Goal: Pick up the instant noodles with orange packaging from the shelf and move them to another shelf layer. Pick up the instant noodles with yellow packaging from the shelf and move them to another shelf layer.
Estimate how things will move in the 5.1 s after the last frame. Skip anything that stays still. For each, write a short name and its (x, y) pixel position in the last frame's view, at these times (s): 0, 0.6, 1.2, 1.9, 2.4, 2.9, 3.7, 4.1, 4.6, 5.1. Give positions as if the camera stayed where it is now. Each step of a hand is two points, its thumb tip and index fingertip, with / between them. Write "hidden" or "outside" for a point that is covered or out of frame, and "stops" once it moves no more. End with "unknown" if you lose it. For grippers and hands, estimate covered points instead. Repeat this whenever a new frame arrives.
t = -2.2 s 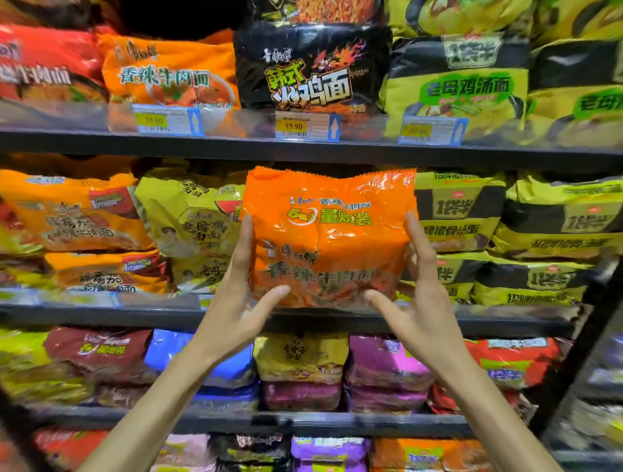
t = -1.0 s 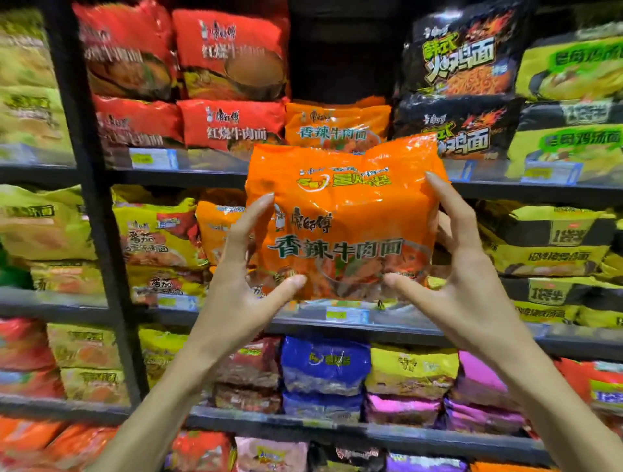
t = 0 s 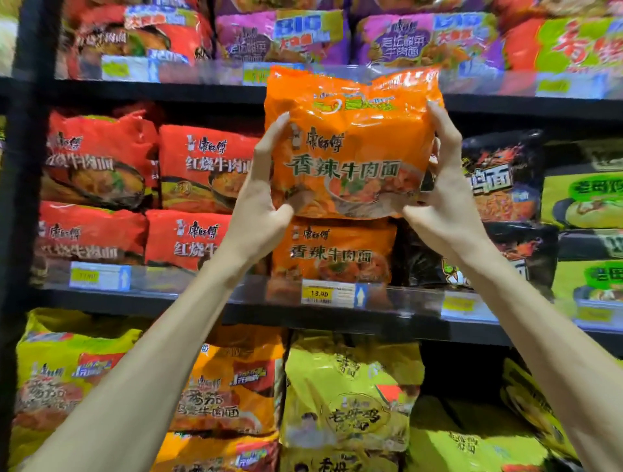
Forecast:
orange instant noodle multipack: (352, 146) (342, 171) (339, 178) (341, 178) (342, 176) (342, 176) (329, 185) (329, 185) hidden hidden
left hand: (305, 193)/(279, 126) (288, 216)/(285, 158) (297, 201)/(290, 149) (297, 213)/(290, 156) (297, 207)/(290, 152) (293, 215)/(288, 162) (291, 343)/(289, 295) (274, 446)/(273, 382) outside unknown
right hand: (388, 194)/(422, 125) (379, 213)/(393, 149) (374, 201)/(396, 138) (376, 214)/(391, 153) (372, 213)/(391, 153) (375, 222)/(390, 170) (330, 382)/(340, 317) outside/(379, 422) outside unknown

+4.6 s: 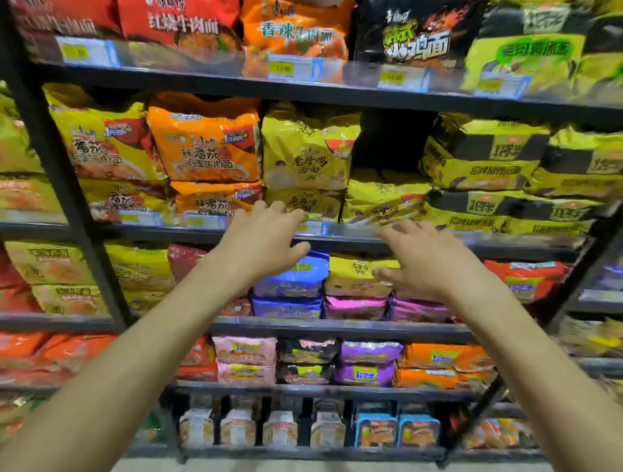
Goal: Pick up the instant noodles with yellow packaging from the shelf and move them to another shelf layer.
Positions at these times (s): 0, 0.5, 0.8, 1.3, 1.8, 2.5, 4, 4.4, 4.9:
yellow instant noodle multipack: (358, 276) (358, 276) (358, 276) (358, 276) (358, 276) (363, 273) (368, 282) (368, 290) (374, 305)
left hand: (308, 244)/(299, 218) (367, 388)/(348, 348) (398, 421)/(378, 379) (378, 398)/(359, 360) (342, 317)/(333, 287) (350, 291)/(330, 255) (351, 295)/(333, 264) (346, 309)/(332, 272) (351, 324)/(339, 285)
right hand: (369, 265)/(373, 225) (462, 419)/(450, 359) (524, 471)/(506, 403) (456, 404)/(445, 356) (399, 323)/(399, 296) (384, 295)/(400, 261) (389, 295)/(401, 261) (385, 302)/(404, 265) (391, 316)/(408, 278)

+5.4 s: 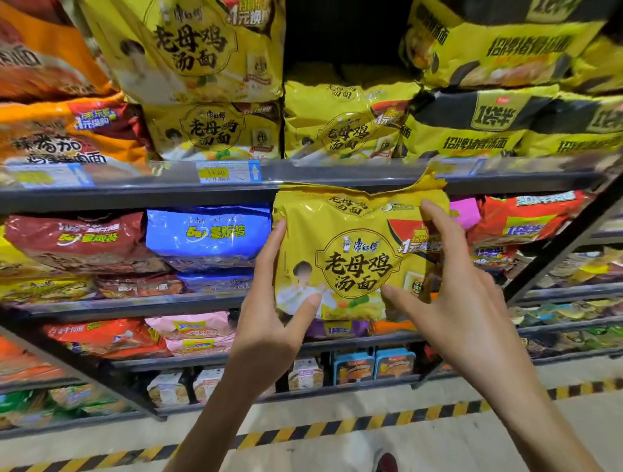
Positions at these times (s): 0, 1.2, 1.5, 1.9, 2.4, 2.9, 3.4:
yellow instant noodle multipack: (359, 253) outside outside (382, 2) (372, 9) (365, 6) (367, 8)
left hand: (314, 293)/(283, 222) (343, 97)/outside (328, 103)/outside (314, 110)/outside (326, 85)/(292, 4) (339, 62)/outside (331, 82)/outside
right hand: (381, 288)/(426, 197) (422, 65)/outside (418, 77)/outside (408, 92)/outside (395, 63)/outside (390, 42)/outside (390, 54)/outside

